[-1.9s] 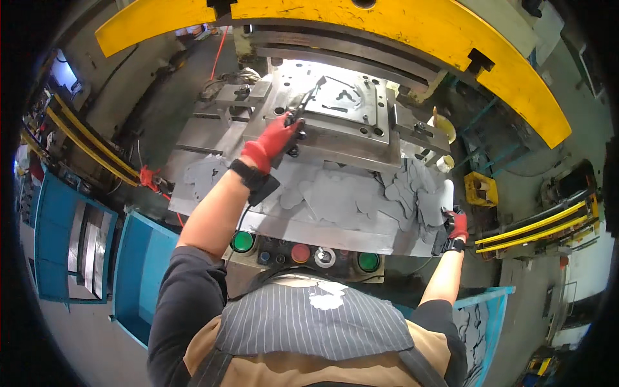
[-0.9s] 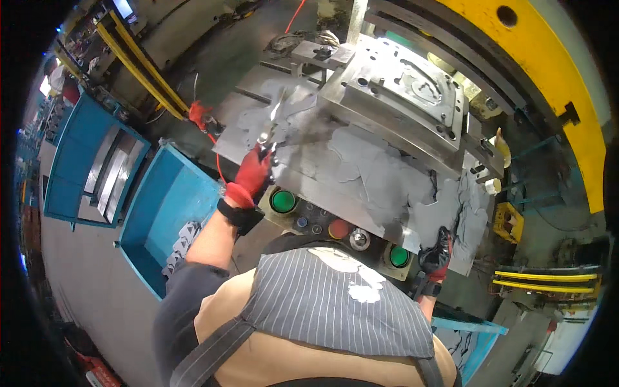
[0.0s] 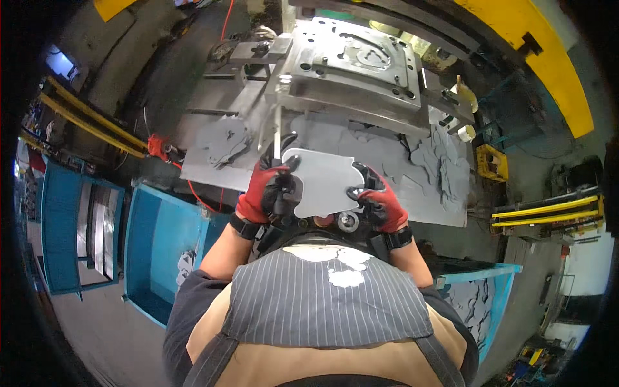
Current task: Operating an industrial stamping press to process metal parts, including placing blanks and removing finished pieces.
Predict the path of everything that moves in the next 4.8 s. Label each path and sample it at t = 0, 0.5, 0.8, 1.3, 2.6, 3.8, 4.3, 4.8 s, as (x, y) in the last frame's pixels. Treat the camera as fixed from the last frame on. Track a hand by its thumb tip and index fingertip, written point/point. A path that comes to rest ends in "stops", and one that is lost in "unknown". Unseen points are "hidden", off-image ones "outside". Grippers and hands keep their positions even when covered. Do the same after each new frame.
metal tongs: (279, 126) (249, 134) (219, 150) (221, 145) hidden (211, 148) (352, 59) (349, 46)
flat gray metal plate: (324, 181) (372, 110) (368, 44) (360, 49) (379, 51) (379, 51) (379, 51) (379, 36)
flat gray metal plate: hidden hidden hidden hidden hidden (451, 167) (463, 176) (451, 175)
left hand: (288, 169)/(290, 149) (273, 166)/(269, 142) (244, 186)/(239, 170) (245, 182)/(239, 165) (255, 206)/(252, 202) (221, 175)/(226, 170) (353, 78)/(349, 76) (350, 61)/(343, 59)
right hand: (363, 196)/(355, 163) (412, 129)/(406, 120) (392, 51)/(393, 55) (382, 57)/(390, 51) (392, 229)/(392, 228) (445, 183)/(462, 179) (465, 186)/(484, 183) (450, 197)/(450, 188)

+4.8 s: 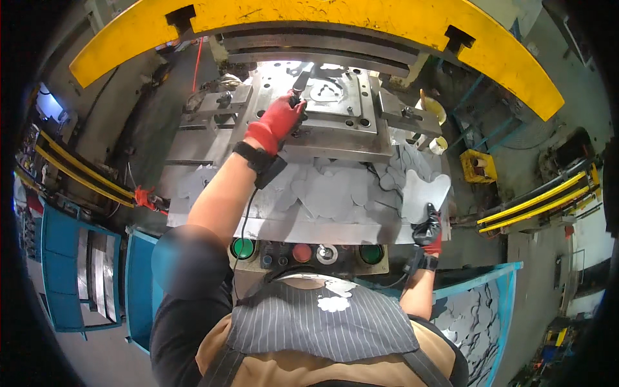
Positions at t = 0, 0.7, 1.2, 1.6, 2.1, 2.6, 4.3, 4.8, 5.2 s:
metal tongs: (300, 87) (221, 188) (206, 206) (174, 203) (186, 215) (187, 193) hidden (139, 242) (268, 118)
flat gray metal plate: (319, 74) (218, 149) (202, 186) stops
flat gray metal plate: (424, 193) (353, 203) (347, 198) (352, 153) (315, 86) (302, 90) (321, 93) stops
left hand: (302, 102)/(296, 101) (234, 233)/(230, 223) (213, 224)/(216, 224) (191, 225)/(198, 222) (203, 237)/(206, 225) (208, 226)/(211, 219) (233, 255)/(232, 245) (161, 247)/(165, 243) (265, 157)/(266, 151)
right hand: (425, 215)/(425, 206) (363, 214)/(358, 208) (363, 229)/(365, 214) (395, 168)/(384, 162) (334, 83)/(337, 84) (309, 90)/(315, 80) (380, 256)/(382, 254) (430, 200)/(447, 199) (432, 205)/(448, 203)

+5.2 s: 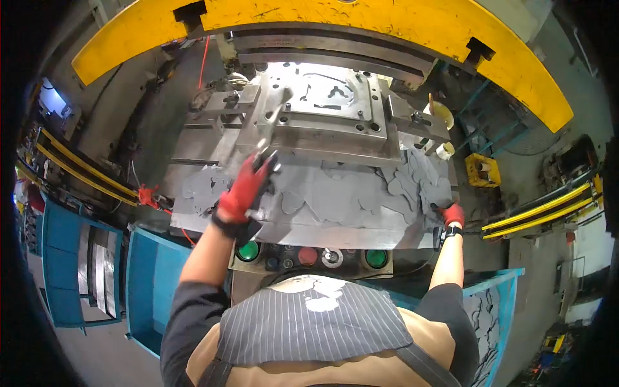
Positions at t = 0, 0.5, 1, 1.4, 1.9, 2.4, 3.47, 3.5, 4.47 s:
metal tongs: (273, 121) (309, 106) (308, 105) (311, 88) (307, 77) (207, 183) (232, 177) (230, 177) (195, 215)
flat gray metal plate: (327, 92) (327, 92) (327, 92) (327, 92) (328, 77) (212, 161) (204, 189) stops
flat gray metal plate: (436, 193) (434, 194) (433, 191) (434, 190) (435, 188) (425, 197) (287, 231) (287, 230) (319, 90)
left hand: (270, 161)/(271, 155) (309, 123)/(304, 121) (309, 121)/(305, 127) (310, 112)/(308, 112) (314, 93)/(308, 98) (217, 210)/(216, 206) (266, 221)/(261, 196) (266, 220)/(260, 195) (220, 240)/(221, 232)
right hand: (436, 209)/(452, 207) (429, 210)/(452, 200) (431, 209)/(453, 195) (431, 208)/(451, 195) (432, 208)/(454, 191) (449, 204)/(446, 199) (320, 234)/(310, 218) (320, 237)/(311, 224) (332, 93)/(344, 88)

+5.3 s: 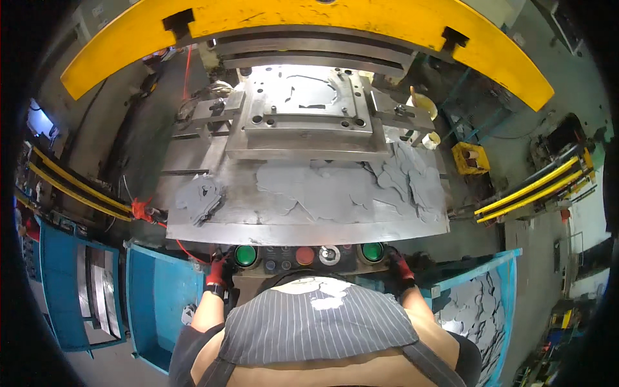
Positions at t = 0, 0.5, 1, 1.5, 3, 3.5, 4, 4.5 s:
metal tongs: hidden hidden hidden (170, 205) (296, 101) (295, 101) (263, 125) (189, 221)
flat gray metal plate: (311, 92) (311, 92) (311, 92) (311, 92) (311, 92) (315, 91) (281, 96) (199, 197)
left hand: (228, 256)/(229, 251) (238, 254)/(238, 253) (234, 252)/(235, 250) (193, 233)/(193, 225) (302, 119)/(299, 114) (297, 117)/(296, 119) (266, 155)/(265, 153) (195, 244)/(197, 240)
right hand: (388, 256)/(391, 248) (375, 254)/(376, 246) (376, 250)/(378, 245) (364, 238)/(368, 233) (354, 232)/(362, 223) stops

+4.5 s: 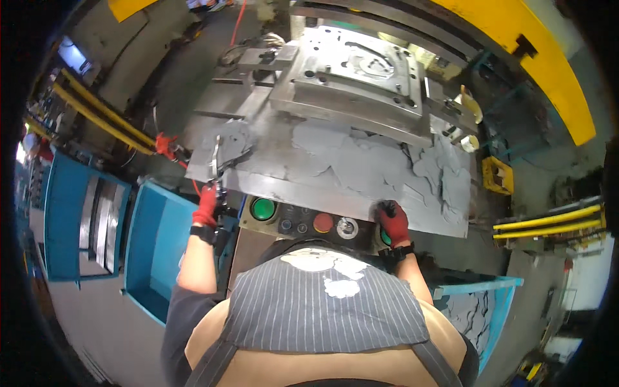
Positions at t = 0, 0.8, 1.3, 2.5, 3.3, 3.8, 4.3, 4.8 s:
metal tongs: (216, 163) (262, 147) (263, 135) (265, 145) (262, 138) (262, 139) (266, 143) (265, 138)
flat gray metal plate: hidden (454, 184) (455, 187) (449, 185) (427, 185) (441, 152) (375, 65) (396, 84)
left hand: (216, 186)/(219, 183) (276, 178)/(279, 170) (270, 165)/(270, 163) (276, 171)/(275, 168) (277, 163)/(280, 159) (276, 163)/(280, 166) (275, 169)/(276, 170) (278, 164)/(283, 159)
right hand: (381, 210)/(384, 206) (454, 196)/(474, 197) (451, 202)/(471, 199) (435, 217)/(444, 199) (427, 198)/(429, 193) (453, 171)/(453, 163) (395, 62)/(395, 65) (425, 96)/(423, 95)

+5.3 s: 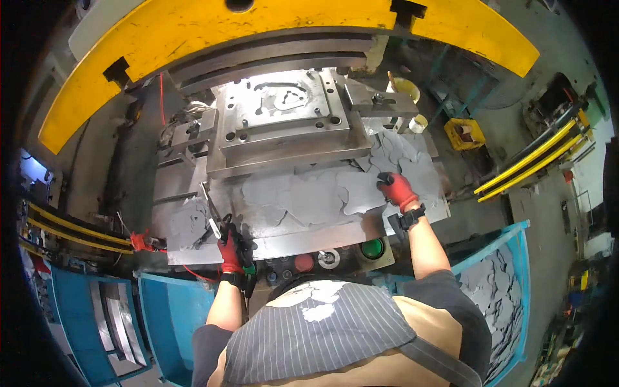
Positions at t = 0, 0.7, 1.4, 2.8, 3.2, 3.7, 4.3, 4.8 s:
metal tongs: (211, 211) (213, 221) (215, 220) (217, 219) (216, 218) (219, 218) (229, 218) (226, 217)
flat gray metal plate: (366, 191) (370, 215) (365, 217) (359, 224) stops
small oil brush: hidden hidden hidden (421, 124) (425, 130) (414, 95) (279, 88) (278, 88)
left hand: (232, 227)/(236, 228) (236, 234)/(233, 225) (238, 232)/(236, 223) (240, 231)/(240, 224) (240, 231)/(240, 224) (241, 235)/(246, 234) stops
right hand: (382, 184)/(383, 176) (420, 120)/(424, 123) (383, 225)/(370, 188) (421, 127)/(426, 128) (433, 135)/(437, 135) (433, 109)/(432, 104) (297, 96)/(300, 89) (296, 95)/(300, 91)

